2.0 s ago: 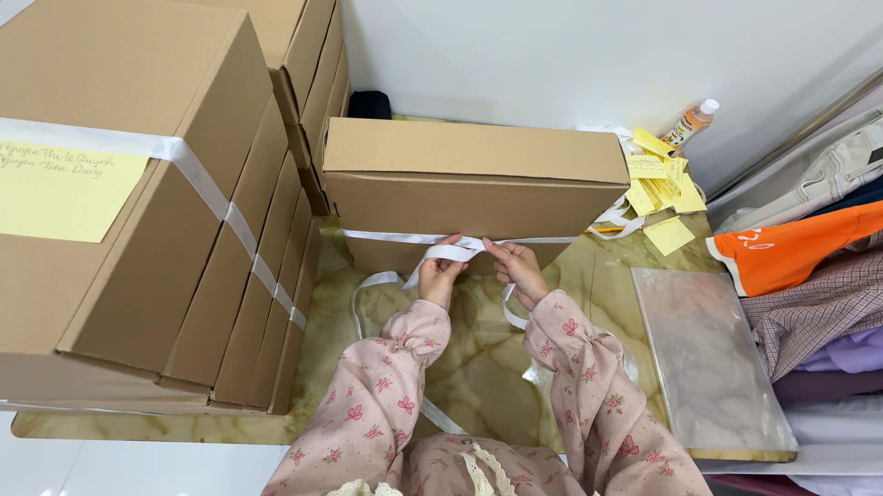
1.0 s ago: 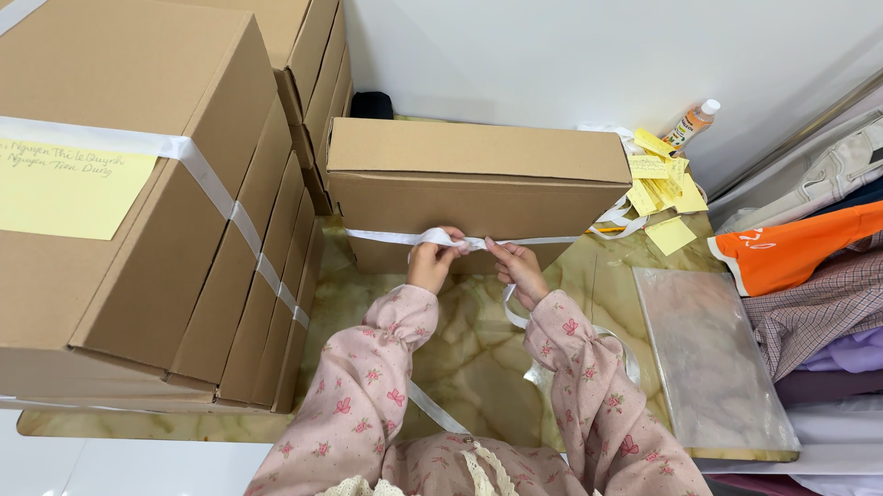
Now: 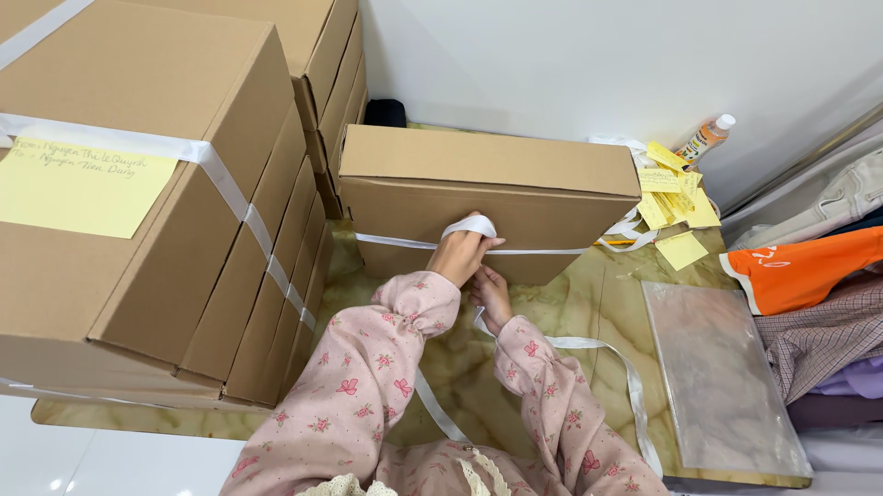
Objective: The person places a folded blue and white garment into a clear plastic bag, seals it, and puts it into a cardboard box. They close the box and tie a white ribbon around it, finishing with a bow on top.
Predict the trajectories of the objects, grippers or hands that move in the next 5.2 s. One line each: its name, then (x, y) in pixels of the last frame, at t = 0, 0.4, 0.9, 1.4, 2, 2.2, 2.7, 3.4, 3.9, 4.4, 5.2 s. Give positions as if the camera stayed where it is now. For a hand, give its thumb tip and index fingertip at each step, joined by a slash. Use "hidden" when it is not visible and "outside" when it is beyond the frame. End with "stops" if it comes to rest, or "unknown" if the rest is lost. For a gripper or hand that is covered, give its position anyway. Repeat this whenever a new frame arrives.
left hand: (505, 238)/(491, 233) (497, 233)/(483, 235) (493, 222)/(483, 221) (492, 229)/(484, 220) (453, 233)/(444, 198) (461, 232)/(455, 202) (485, 195)/(479, 200) (494, 165)/(488, 166) (494, 152)/(487, 165) (493, 149)/(489, 158) (488, 161)/(490, 136)
right hand: (473, 263)/(466, 269) (487, 262)/(502, 256) (485, 273)/(479, 259) (481, 260)/(476, 257) (481, 259)/(477, 255) (481, 259)/(477, 255) (481, 261)/(476, 258) (482, 265)/(484, 267) (469, 269)/(466, 267) (464, 264)/(465, 263) (461, 293)/(459, 287)

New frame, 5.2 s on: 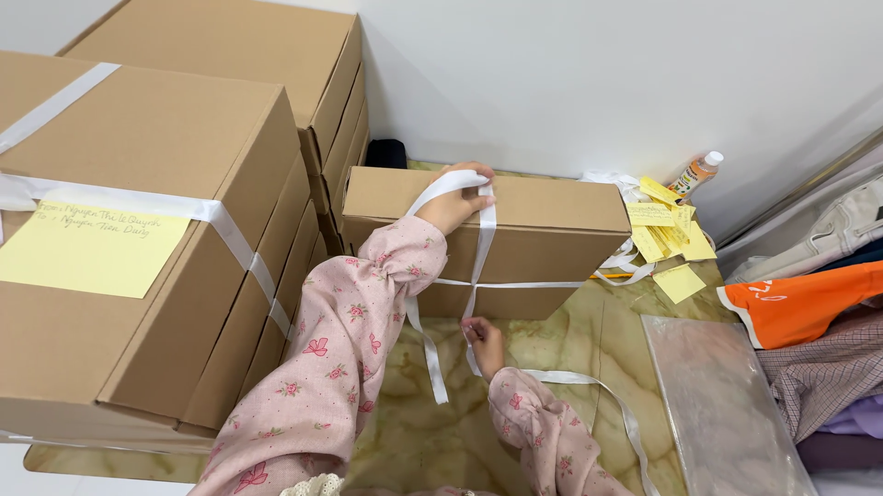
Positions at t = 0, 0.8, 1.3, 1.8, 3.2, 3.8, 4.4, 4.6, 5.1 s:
brown cardboard box: (483, 238) (485, 246) (482, 260) (497, 237) (492, 340) (482, 321) stops
white ribbon: (475, 284) (476, 289) (479, 296) (503, 275) (464, 325) (473, 286) (496, 324) stops
left hand: (490, 203)/(491, 180) (502, 262)/(499, 178) (500, 280)/(500, 195) (484, 240)/(466, 153) (452, 367)/(492, 304) (462, 385)/(494, 350) (476, 381)/(487, 365) (491, 351)/(496, 344) (518, 260)/(521, 265)
right hand: (464, 327)/(462, 322) (467, 331)/(463, 326) (475, 345)/(468, 334) (545, 325)/(532, 322) (521, 252)/(513, 250) (501, 256)/(505, 259) (505, 302)/(504, 305) (511, 308)/(511, 311) (501, 316)/(499, 314)

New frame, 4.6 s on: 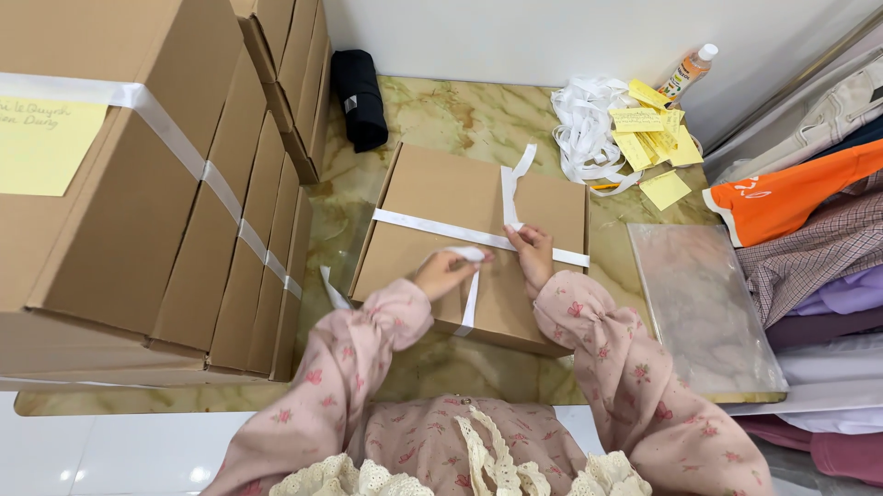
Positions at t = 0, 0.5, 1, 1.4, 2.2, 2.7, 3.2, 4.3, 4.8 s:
left hand: (489, 264)/(493, 258) (511, 175)/(514, 181) (459, 167)/(455, 163) (484, 288)/(486, 280) (490, 209)/(487, 207) (487, 242)/(480, 231) (491, 237)/(487, 238) stops
right hand: (506, 223)/(506, 227) (496, 232)/(494, 231) (495, 246)/(489, 245) (496, 239)/(489, 238) (487, 240)/(484, 241) (491, 245)/(485, 245) (487, 256)/(477, 255) (502, 172)/(510, 168) (493, 174)/(502, 168)

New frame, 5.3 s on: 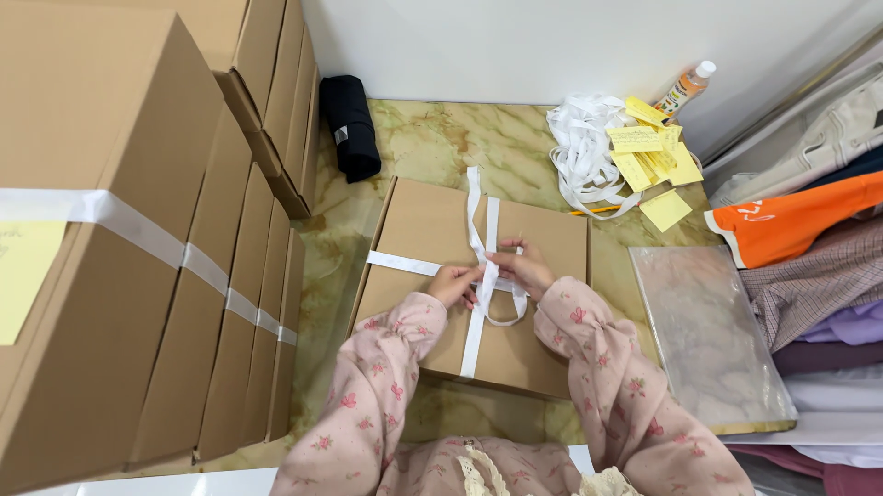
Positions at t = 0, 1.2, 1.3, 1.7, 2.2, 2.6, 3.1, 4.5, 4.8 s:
left hand: (487, 270)/(486, 277) (500, 247)/(492, 248) (495, 242)/(490, 244) (499, 242)/(495, 244) (496, 245)/(499, 250) (499, 246)/(502, 252) (485, 256)/(483, 254) (482, 260)/(473, 254) (475, 261)/(466, 260)
right hand: (483, 255)/(501, 244) (487, 258)/(468, 266) (478, 261)/(460, 262) (475, 265)/(469, 262) (557, 271)/(560, 276) (582, 263)/(588, 257) (491, 259)/(498, 258) (489, 273)/(499, 267) (493, 271)/(501, 265)

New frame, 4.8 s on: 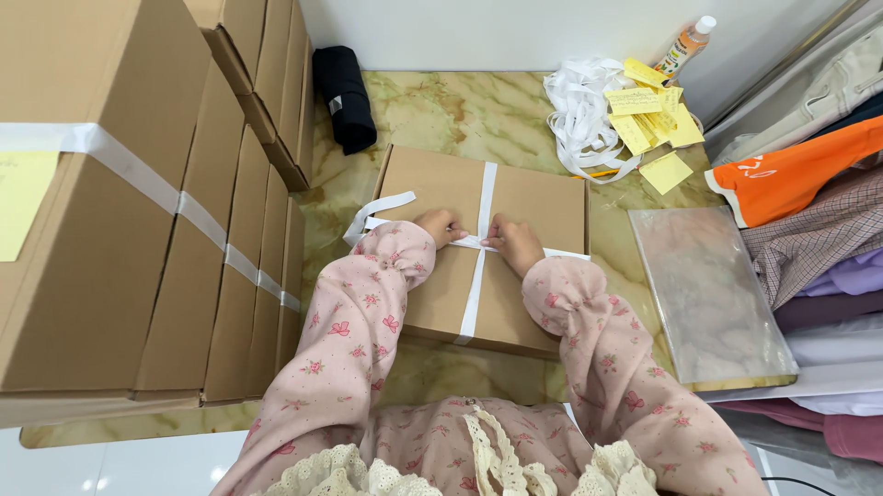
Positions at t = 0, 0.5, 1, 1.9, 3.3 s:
left hand: (466, 234)/(458, 235) (462, 235)/(453, 240) (461, 267)/(465, 275) (449, 256)/(442, 273) (469, 193)/(468, 197)

